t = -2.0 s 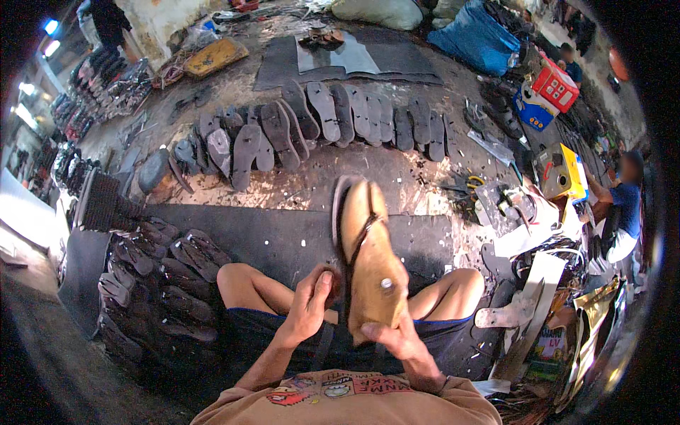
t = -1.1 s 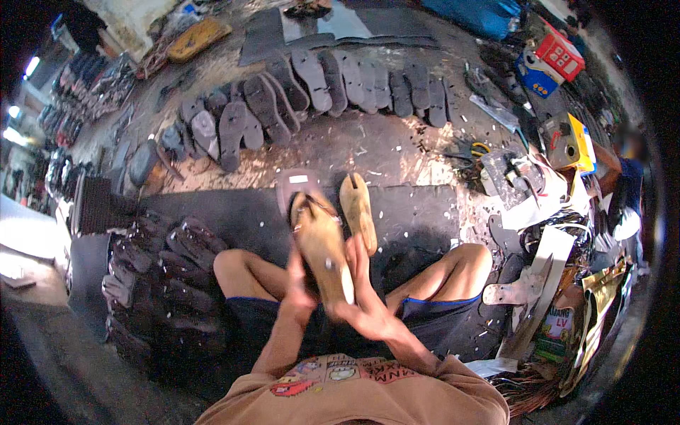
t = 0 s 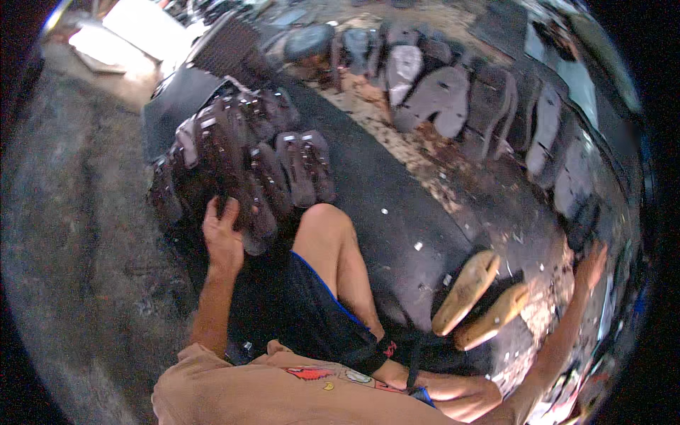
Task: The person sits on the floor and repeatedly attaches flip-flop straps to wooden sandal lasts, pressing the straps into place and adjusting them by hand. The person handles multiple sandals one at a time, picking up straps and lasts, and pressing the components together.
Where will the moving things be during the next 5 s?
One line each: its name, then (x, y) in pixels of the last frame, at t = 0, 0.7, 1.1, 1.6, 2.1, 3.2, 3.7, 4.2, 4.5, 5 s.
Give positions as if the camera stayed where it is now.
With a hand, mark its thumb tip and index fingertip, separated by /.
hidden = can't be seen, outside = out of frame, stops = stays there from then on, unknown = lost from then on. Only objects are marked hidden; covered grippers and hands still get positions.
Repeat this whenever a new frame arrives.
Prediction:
wooden shoe last with dark smudges: (465, 292) (465, 292) (465, 292) (465, 292) (465, 292) (385, 333) (390, 325) (398, 300) (391, 321) (421, 331)
brown flip-flop: hidden (553, 268) (410, 334) (421, 361) (409, 359) (382, 273) (400, 290) (407, 299) (422, 330) (443, 331)
left hand: (231, 214)/(228, 203) (261, 262)/(249, 240) (396, 341)/(397, 320) (405, 365)/(399, 366) (391, 351)/(409, 353) (403, 254)/(410, 204) (417, 272)/(432, 232) (384, 299)/(404, 286) (370, 320)/(403, 324) (397, 390)/(420, 332)
right hand: (584, 246)/(591, 230) (522, 336)/(539, 321) (421, 350)/(442, 339) (398, 371)/(420, 365) (408, 369)/(429, 350) (375, 380)/(409, 352) (371, 372)/(411, 348) (366, 358)/(405, 338) (412, 351)/(388, 350) (397, 359)/(391, 338)

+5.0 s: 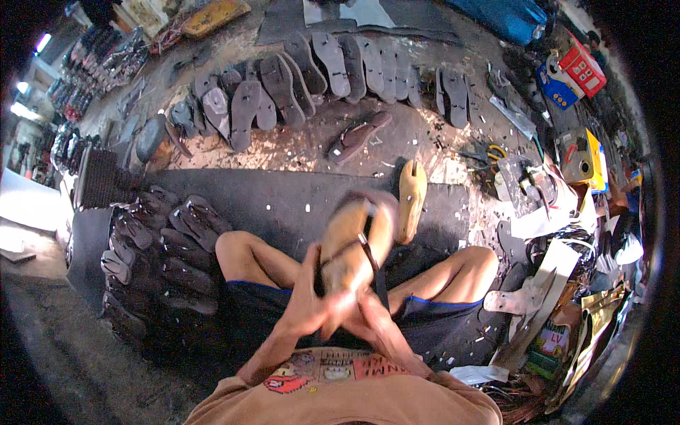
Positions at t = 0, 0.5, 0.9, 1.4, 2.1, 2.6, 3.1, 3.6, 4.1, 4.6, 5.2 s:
wooden shoe last with white sticker: (411, 200) (411, 200) (411, 200) (411, 200) (411, 200) (411, 200) (411, 200) (411, 200) (375, 251) (321, 255) (305, 253)
wooden shoe last with dark smudges: (351, 250) (370, 251) (337, 236) (359, 228) (364, 200) stops
brown flip-flop: (361, 234) (338, 243) (321, 231) (270, 202) (170, 293) hidden hidden hidden hidden hidden hidden
brown flip-flop: (359, 136) (359, 136) (359, 136) (359, 136) (402, 124) (368, 129) (374, 278) (352, 245) (266, 209) (275, 213) (311, 235)
left hand: (350, 292)/(339, 245) (325, 263)/(336, 266) (329, 267)/(345, 254) (262, 233)/(249, 226) (194, 314)/(187, 312) (256, 255)/(223, 227) (359, 283)/(355, 267) (336, 255)/(330, 233) (224, 188)/(216, 171) (257, 191)/(256, 169) (290, 246)/(314, 241)
right hand: (357, 287)/(341, 277) (364, 316)/(356, 265) (333, 302)/(366, 233) (347, 267)/(371, 227) (408, 107)/(429, 108) (380, 201)/(382, 184) (381, 284)/(380, 251) (384, 249)/(395, 224) (403, 271)/(395, 258) (347, 297)/(354, 262) (331, 292)/(331, 269)

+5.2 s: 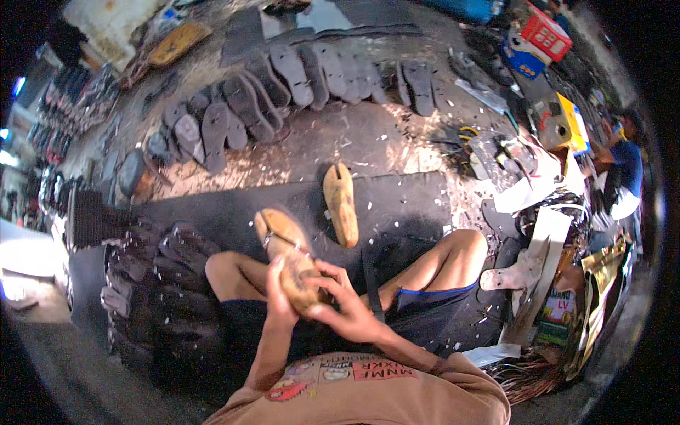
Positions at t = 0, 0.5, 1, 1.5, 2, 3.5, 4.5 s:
wooden shoe last with white sticker: (291, 263) (312, 291) (336, 244) (301, 278) (324, 283) (377, 199) (377, 199)
brown flip-flop: (292, 244) (331, 260) (305, 235) (253, 256) (259, 219) hidden hidden
brown flip-flop: (420, 87) (420, 87) (420, 87) (420, 87) (420, 87) (424, 85) (318, 286)
left hand: (274, 258)/(298, 251) (295, 307)/(315, 271) (308, 263)/(307, 258) (323, 283)/(342, 272) (254, 236)/(284, 226) (169, 298)/(160, 291) (314, 288)/(309, 272)
right hand: (320, 297)/(316, 274) (338, 299)/(325, 306) (327, 313)/(349, 245) (321, 342)/(332, 257) (340, 310)/(364, 242) (427, 106)/(436, 104) (334, 284)/(329, 254)

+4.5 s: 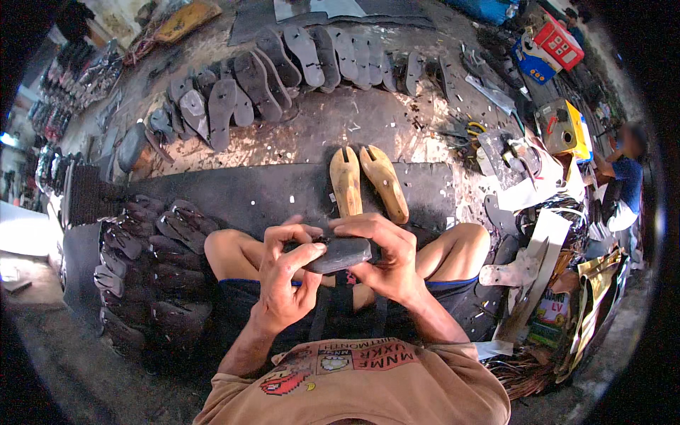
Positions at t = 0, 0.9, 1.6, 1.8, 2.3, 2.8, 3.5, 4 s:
wooden shoe last with dark smudges: (345, 183) (345, 183) (315, 233) (306, 228) (305, 227) (297, 246) (315, 225) (357, 246)
brown flip-flop: (340, 254) (353, 244) (227, 192) (234, 203) (256, 205) (304, 225) (309, 186) (303, 253)
left hand: (323, 263)/(319, 245) (319, 286)/(337, 284) (215, 166)/(211, 151) (247, 174)/(236, 144) (277, 185)/(270, 157) (271, 236)/(301, 227) (317, 224)/(305, 214) (313, 258)/(320, 270)
right hand: (342, 260)/(340, 229) (328, 248)/(319, 226) (355, 277)/(345, 236) (339, 272)/(337, 227) (321, 267)/(330, 228) (359, 238)/(344, 241) (340, 260)/(345, 233) (375, 287)/(341, 267)

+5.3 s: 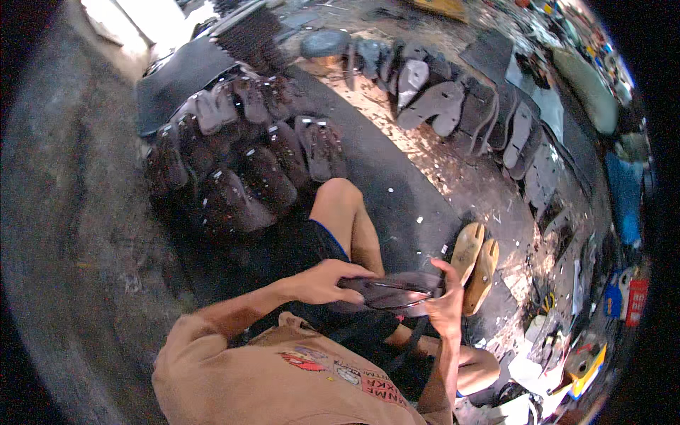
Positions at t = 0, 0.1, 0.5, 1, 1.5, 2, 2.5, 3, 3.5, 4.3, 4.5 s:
wooden shoe last with white sticker: (481, 276) (481, 276) (481, 276) (481, 276) (481, 276) (481, 276) (481, 276) (464, 296) (438, 271) (400, 272) (396, 278)
brown flip-flop: (391, 292) (367, 204) hidden hidden hidden hidden hidden hidden hidden hidden hidden
brown flip-flop: (561, 223) (561, 223) (561, 223) (506, 181) (482, 306) (483, 308) (463, 307) (427, 207) (435, 215) (434, 275) (433, 287)
left hand: (361, 295)/(369, 268) (329, 240)/(323, 218) (231, 196)/(223, 193) (379, 170)/(371, 142) (453, 293)/(474, 296) (450, 302)/(468, 304) (441, 299)/(452, 290) (421, 170)/(410, 136) (437, 185)/(438, 162) (403, 245)/(416, 261) (393, 252)/(421, 270)
right hand: (408, 299)/(433, 262) (409, 304)/(442, 254) (535, 233)/(542, 240) (506, 239)/(508, 226) (460, 310)/(484, 293) (457, 323)/(484, 307) (448, 314)/(461, 298) (466, 325)/(466, 310) (431, 314)/(457, 292) (423, 293)/(401, 286) (414, 308)/(395, 314)

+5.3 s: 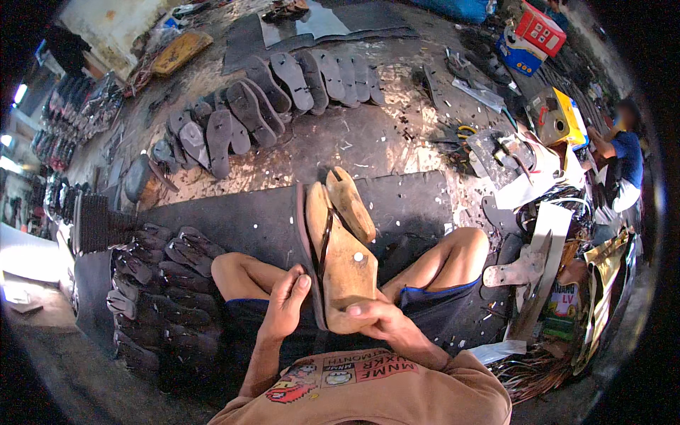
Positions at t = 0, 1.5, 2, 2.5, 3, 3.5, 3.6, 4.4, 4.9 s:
wooden shoe last with white sticker: (342, 263) (380, 185) (380, 185) (380, 185) (380, 185) (380, 185) (380, 185) (385, 189) (337, 263)
brown flip-flop: (310, 255) (293, 238) hidden hidden hidden hidden hidden hidden hidden
brown flip-flop: (431, 88) (431, 88) (431, 88) (296, 191) (333, 250) (345, 280) (350, 276) (295, 240) (238, 222)
left hand: (301, 276)/(310, 272) (297, 288)/(287, 273) (186, 325)/(172, 327) (236, 211)/(213, 193) (319, 262)/(317, 225) (343, 279)/(328, 265) (340, 284)/(329, 269) (276, 216)/(293, 189) (215, 217)/(185, 205)
right hand: (349, 311)/(330, 277) (324, 256)/(302, 188) (410, 108)/(425, 98) (349, 192)/(336, 180) (358, 258)/(341, 229) (364, 279)/(350, 256) (367, 280)/(354, 255) (379, 206)/(404, 183) (375, 267)/(363, 266)

